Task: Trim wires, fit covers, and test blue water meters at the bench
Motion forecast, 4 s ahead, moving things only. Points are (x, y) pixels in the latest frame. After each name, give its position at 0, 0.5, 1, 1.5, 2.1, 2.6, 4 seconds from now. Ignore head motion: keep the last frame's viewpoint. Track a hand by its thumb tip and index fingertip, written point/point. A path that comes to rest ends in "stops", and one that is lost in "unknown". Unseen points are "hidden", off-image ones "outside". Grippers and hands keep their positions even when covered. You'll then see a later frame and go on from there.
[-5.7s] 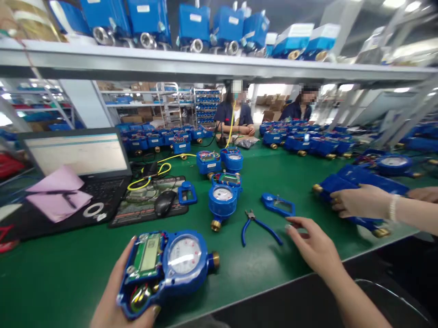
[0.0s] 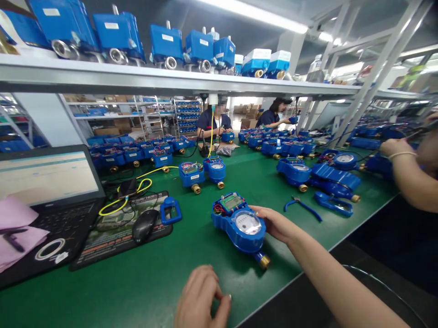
blue water meter with exposed display: (239, 225) (248, 226) stops
right hand: (252, 215)/(241, 209) (259, 214)/(242, 211) (260, 213)/(242, 208) (260, 214)/(244, 209) (259, 212)/(244, 208) stops

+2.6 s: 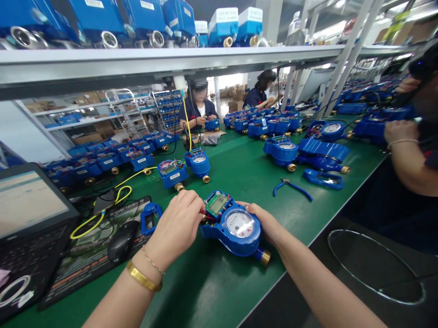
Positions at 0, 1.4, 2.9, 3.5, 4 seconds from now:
left hand: (199, 213)/(201, 217) (202, 211)/(203, 220) (209, 219)/(210, 224) (207, 221)/(207, 228) (200, 209)/(197, 219)

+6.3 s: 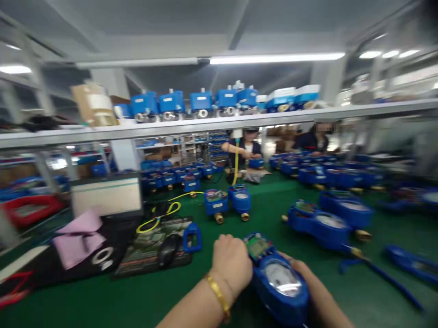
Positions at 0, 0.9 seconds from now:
right hand: (278, 248)/(262, 251) (306, 280)/(273, 254)

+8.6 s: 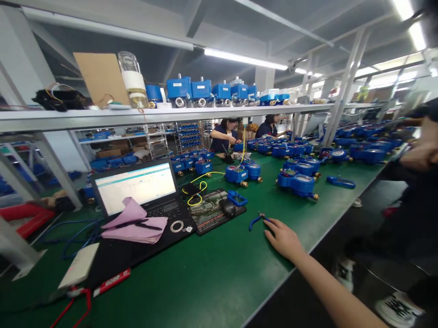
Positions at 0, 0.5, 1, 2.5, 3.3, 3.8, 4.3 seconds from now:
blue-handled wire cutters: (261, 220) (252, 230) hidden hidden hidden hidden hidden
red test cable with gray connector: (77, 305) (77, 305) (77, 305) (77, 305) (77, 305) (77, 305) outside

